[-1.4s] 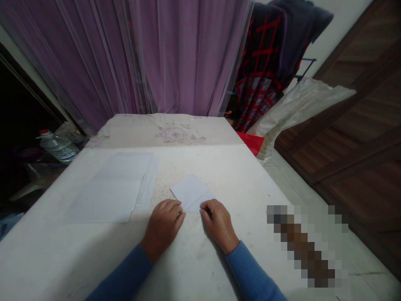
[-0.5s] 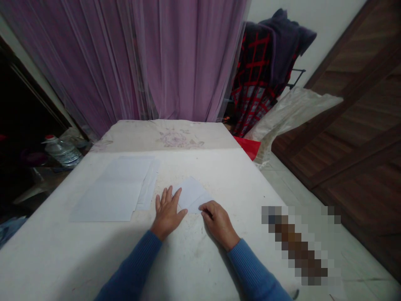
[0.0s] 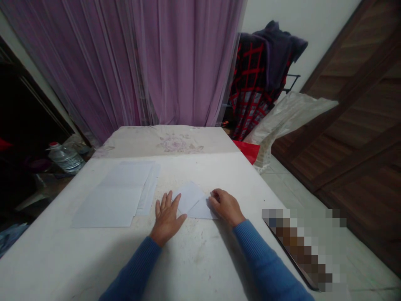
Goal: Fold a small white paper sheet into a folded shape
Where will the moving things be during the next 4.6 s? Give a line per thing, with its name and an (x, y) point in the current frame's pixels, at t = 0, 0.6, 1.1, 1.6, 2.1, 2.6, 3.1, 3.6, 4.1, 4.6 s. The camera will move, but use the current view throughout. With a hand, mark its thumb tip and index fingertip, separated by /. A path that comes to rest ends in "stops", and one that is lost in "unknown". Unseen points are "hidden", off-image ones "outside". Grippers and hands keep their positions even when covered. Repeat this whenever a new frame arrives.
small folded white paper: (195, 201) (184, 187) stops
left hand: (181, 213)/(179, 195) (177, 200)/(174, 185) (175, 202)/(178, 198) stops
right hand: (211, 198)/(211, 195) (196, 184)/(195, 186) (192, 196)/(190, 198) (186, 199)/(191, 197) (199, 194)/(199, 193) (207, 196)/(207, 190) (190, 200)/(188, 201) (188, 200)/(189, 200) (200, 195)/(201, 199) (204, 194)/(203, 195)

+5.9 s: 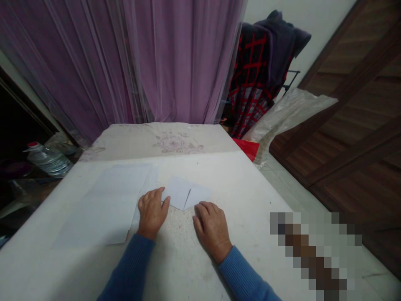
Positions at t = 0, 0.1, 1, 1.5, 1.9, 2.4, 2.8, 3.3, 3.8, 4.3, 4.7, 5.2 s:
small folded white paper: (187, 194) (186, 194) (188, 185) (192, 192) (194, 193) stops
left hand: (166, 197)/(164, 189) (166, 197)/(165, 190) (181, 203)/(183, 204) (191, 211)/(192, 209) (187, 203)/(185, 206) (186, 198)/(183, 201) (186, 196)/(184, 197) stops
right hand: (197, 216)/(196, 208) (197, 215)/(196, 205) (197, 209)/(194, 197) (205, 206)/(202, 204) (208, 209)/(206, 208) (209, 208)/(206, 206) (209, 206)/(207, 207) (209, 204)/(207, 206) (208, 205)/(204, 198) (207, 205)/(204, 198) (209, 207)/(207, 206) (207, 203)/(208, 207)

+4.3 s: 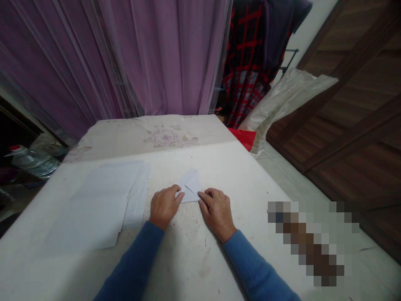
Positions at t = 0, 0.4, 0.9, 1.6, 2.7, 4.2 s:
left hand: (182, 194)/(179, 192) (182, 194)/(179, 192) (182, 194)/(178, 193) (183, 195)/(181, 190) (199, 214)/(199, 197) (198, 213)/(197, 196)
right hand: (202, 200)/(198, 193) (204, 202)/(202, 201) (202, 198)/(203, 202) (203, 199)/(202, 196) (202, 200)/(197, 194) (202, 200)/(197, 194)

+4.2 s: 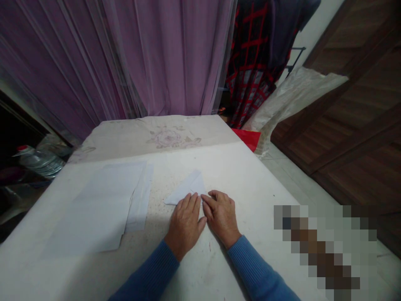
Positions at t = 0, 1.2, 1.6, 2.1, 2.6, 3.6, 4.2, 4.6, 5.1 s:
left hand: (202, 216)/(201, 198) (203, 215)/(201, 199) (204, 216)/(202, 199) (204, 216)/(202, 199) (202, 215)/(202, 200) (200, 216)/(206, 206) (200, 216)/(201, 207) stops
right hand: (206, 203)/(201, 197) (213, 206)/(208, 197) (216, 213)/(210, 207) (211, 217)/(204, 208) (219, 206)/(212, 203) (210, 182)/(205, 184) (219, 191)/(213, 191) (212, 189)/(204, 184) (208, 190)/(200, 181)

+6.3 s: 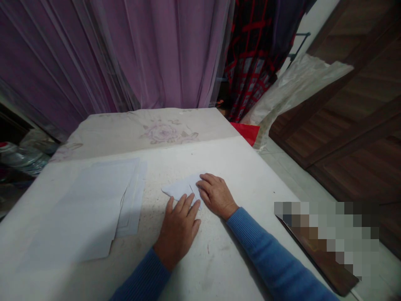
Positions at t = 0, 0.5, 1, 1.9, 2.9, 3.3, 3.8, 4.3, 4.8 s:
left hand: (199, 218)/(201, 203) (199, 217)/(201, 202) (198, 217)/(201, 203) (199, 218)/(202, 205) (206, 241)/(204, 212) (208, 240)/(203, 213) (208, 239)/(201, 212) (201, 226)/(191, 206) (191, 215)/(179, 199)
right hand: (201, 190)/(196, 185) (201, 193)/(191, 187) (200, 194)/(190, 188) (196, 195)/(189, 189) (192, 194)/(189, 188) (192, 197)/(189, 188) stops

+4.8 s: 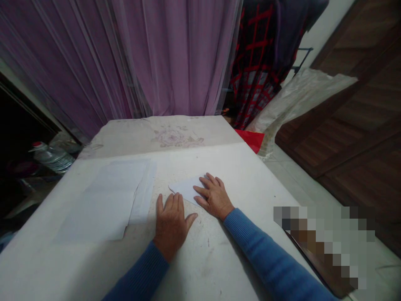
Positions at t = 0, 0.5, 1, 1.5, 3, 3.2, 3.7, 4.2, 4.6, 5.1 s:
small folded white paper: (189, 189) (188, 189) (189, 189) (189, 190) (196, 187) stops
left hand: (194, 211)/(184, 196) (188, 207)/(176, 192) (216, 233)/(205, 209) (192, 212)/(184, 197) (185, 214)/(190, 204) (185, 213)/(190, 204) (185, 213)/(190, 205) (184, 213)/(188, 207) (184, 214)/(193, 204) (184, 214)/(189, 205)

